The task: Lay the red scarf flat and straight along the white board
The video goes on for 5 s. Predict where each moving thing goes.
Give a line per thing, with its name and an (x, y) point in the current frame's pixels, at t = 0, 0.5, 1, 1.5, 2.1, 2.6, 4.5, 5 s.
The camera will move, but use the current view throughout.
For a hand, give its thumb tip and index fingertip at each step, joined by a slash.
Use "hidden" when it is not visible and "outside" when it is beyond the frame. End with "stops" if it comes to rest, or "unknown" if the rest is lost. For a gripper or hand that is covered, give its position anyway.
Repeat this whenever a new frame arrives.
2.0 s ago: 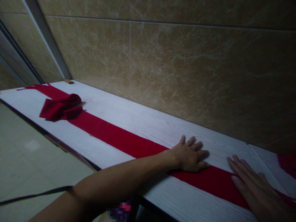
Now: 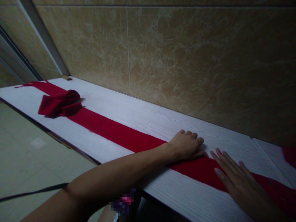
left hand: (208, 155)/(198, 145) (211, 160)/(211, 151) (221, 179)/(217, 153) (218, 165)/(212, 145) (212, 133)/(210, 144) (217, 125)/(200, 142) (205, 127)/(193, 141) (205, 128)/(193, 141)
right hand: (221, 178)/(210, 159) (225, 179)/(210, 164) (226, 180)/(210, 167) (227, 178)/(210, 169) (190, 168)/(184, 153) (190, 166)/(181, 154) (217, 175)/(203, 165) unknown

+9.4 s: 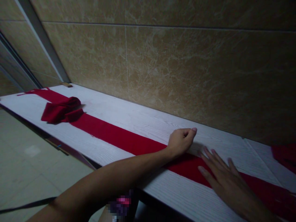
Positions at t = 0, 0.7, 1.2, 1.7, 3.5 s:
right hand: (202, 170)/(198, 154) (208, 178)/(199, 161) unknown

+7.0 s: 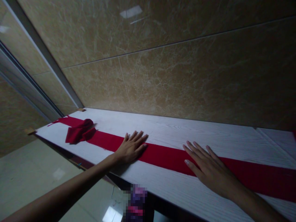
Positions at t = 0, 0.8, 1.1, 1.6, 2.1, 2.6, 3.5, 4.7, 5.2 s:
long red scarf: (156, 155) (155, 154) (155, 154) (155, 155) (156, 155) (154, 153) (154, 154) (149, 152) (152, 155)
left hand: (147, 145)/(147, 135) (106, 133)/(109, 128) (107, 134)/(110, 128) (111, 136)/(113, 129) (115, 138)/(117, 130) (133, 143)/(136, 131) (153, 159)/(157, 143) (153, 162)/(154, 139) (154, 163)/(153, 140)
right hand: (185, 162)/(182, 147) (185, 163)/(182, 148) (185, 163)/(182, 148) (189, 165)/(186, 149) (190, 165)/(187, 149) (190, 165)/(187, 149) (189, 160)/(187, 146) (176, 169)/(171, 153) (255, 187)/(235, 173)

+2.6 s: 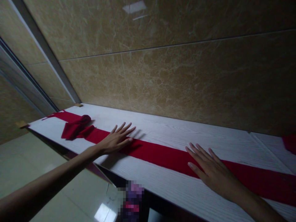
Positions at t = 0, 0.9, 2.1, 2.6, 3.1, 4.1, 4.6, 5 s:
left hand: (132, 142)/(135, 130) (152, 158)/(156, 143) (152, 162)/(153, 139) (153, 162)/(152, 139) (154, 163)/(153, 140) (154, 163)/(155, 143) stops
right hand: (187, 165)/(185, 149) (186, 160)/(185, 147) (174, 168)/(169, 153) (246, 188)/(229, 174) (249, 167)/(240, 150) (156, 163)/(159, 145) (189, 172)/(187, 153) unknown

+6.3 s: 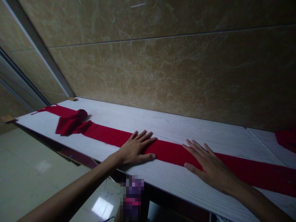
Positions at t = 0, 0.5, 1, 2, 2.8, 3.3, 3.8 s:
right hand: (183, 164)/(181, 146) (238, 176)/(227, 159) (239, 167)/(231, 151) (159, 156)/(164, 139) (178, 162)/(173, 145) (218, 171)/(209, 152) (232, 163)/(224, 148)

